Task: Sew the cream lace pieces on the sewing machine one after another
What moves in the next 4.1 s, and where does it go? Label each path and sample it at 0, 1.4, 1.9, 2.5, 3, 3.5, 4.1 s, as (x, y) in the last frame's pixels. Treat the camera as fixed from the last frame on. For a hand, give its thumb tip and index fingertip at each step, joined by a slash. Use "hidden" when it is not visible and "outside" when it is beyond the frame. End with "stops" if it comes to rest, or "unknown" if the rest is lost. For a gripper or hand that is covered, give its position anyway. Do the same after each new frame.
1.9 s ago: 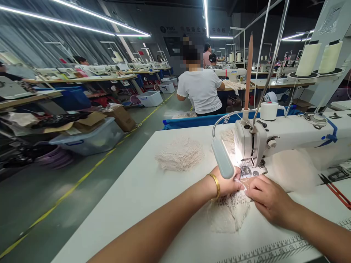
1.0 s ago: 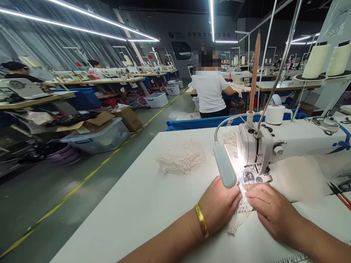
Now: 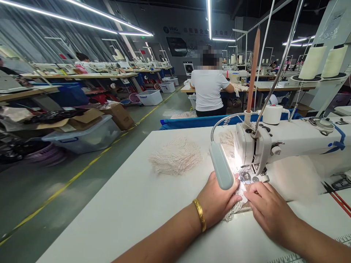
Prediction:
cream lace piece: (237, 200) (237, 198) (239, 192) (241, 190) (241, 188) (240, 184) (239, 181)
left hand: (240, 196)/(240, 185) (237, 194)/(240, 190) (236, 190)/(239, 197) (236, 196)/(241, 204) (238, 191)/(242, 197) (237, 190)/(241, 196) (237, 187)/(241, 191)
right hand: (258, 202)/(244, 201) (255, 199)/(248, 207) (255, 201)/(245, 204) (257, 203)/(245, 207) (256, 197)/(249, 204) (254, 194)/(244, 191) (254, 194)/(249, 200)

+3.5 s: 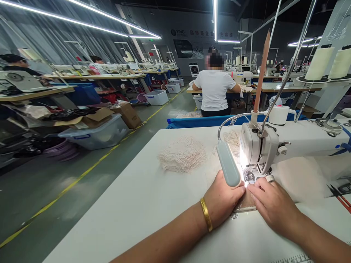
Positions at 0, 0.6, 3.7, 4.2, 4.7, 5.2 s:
cream lace piece: (244, 183) (243, 180) (232, 174) (232, 174) hidden hidden
cream lace piece: hidden hidden hidden (238, 207) (248, 219) (250, 224)
right hand: (258, 193)/(248, 191) (258, 193)/(253, 200) unknown

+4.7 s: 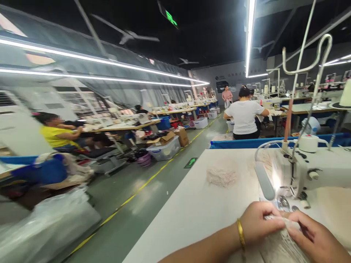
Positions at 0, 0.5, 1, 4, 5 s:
cream lace piece: (285, 243) (287, 246) (287, 246) (273, 228) (276, 222)
left hand: (288, 226)/(282, 226) (291, 218)/(281, 222) (289, 216)/(279, 222) unknown
right hand: (287, 224)/(287, 235) (287, 217)/(293, 228) (287, 217)/(293, 225) (300, 233)/(281, 227) (297, 228)/(281, 223)

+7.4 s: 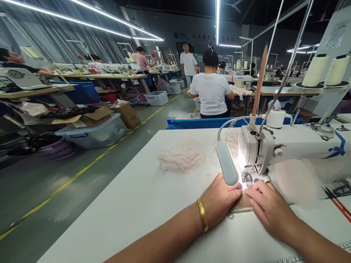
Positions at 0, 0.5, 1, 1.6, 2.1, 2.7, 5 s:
cream lace piece: (243, 188) (241, 187) (241, 186) (241, 185) (241, 184) (239, 177) (222, 178)
left hand: (241, 192)/(244, 198) (237, 191)/(238, 199) (238, 189)/(239, 197) (240, 189)/(238, 197) (239, 189)/(237, 195) (235, 186)/(239, 190) (173, 148)/(169, 146)
right hand: (255, 197)/(250, 205) (255, 197)/(244, 198) (255, 195)/(247, 200) (254, 194)/(243, 190) (255, 195)/(245, 192) (257, 193)/(250, 194) unknown

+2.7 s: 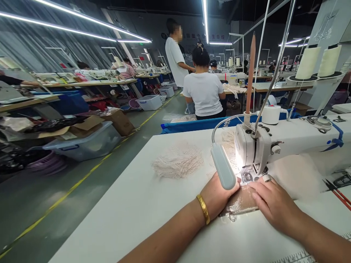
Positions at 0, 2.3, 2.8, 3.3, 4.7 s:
cream lace piece: (239, 178) (222, 179) (222, 179) (222, 179) hidden
cream lace piece: hidden (178, 162) (178, 162) (243, 223) (246, 231)
left hand: (236, 187)/(240, 191) (168, 154)/(164, 152) (169, 146)/(165, 146) (233, 237)/(225, 239) (248, 204)/(245, 211)

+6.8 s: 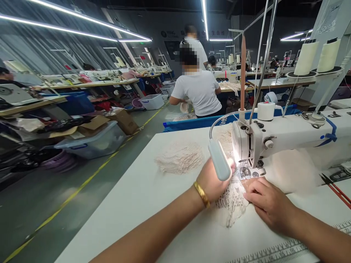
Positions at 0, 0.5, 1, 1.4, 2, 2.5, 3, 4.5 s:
cream lace piece: (230, 202) (234, 203) (235, 203) (234, 202) (234, 205) (238, 197) (238, 194) (239, 185)
left hand: (233, 168)/(232, 175) (231, 182)/(236, 191) (235, 182)/(238, 185) (235, 174)/(235, 182) (238, 183)/(240, 191) (240, 189)/(240, 182) (240, 185)/(241, 178) unknown
right hand: (259, 200)/(244, 203) (258, 201)/(240, 201) (258, 199)/(241, 199) (257, 199)/(240, 199) (257, 201)/(241, 200) (257, 194)/(245, 196) (256, 194)/(244, 193) (255, 196)/(244, 198)

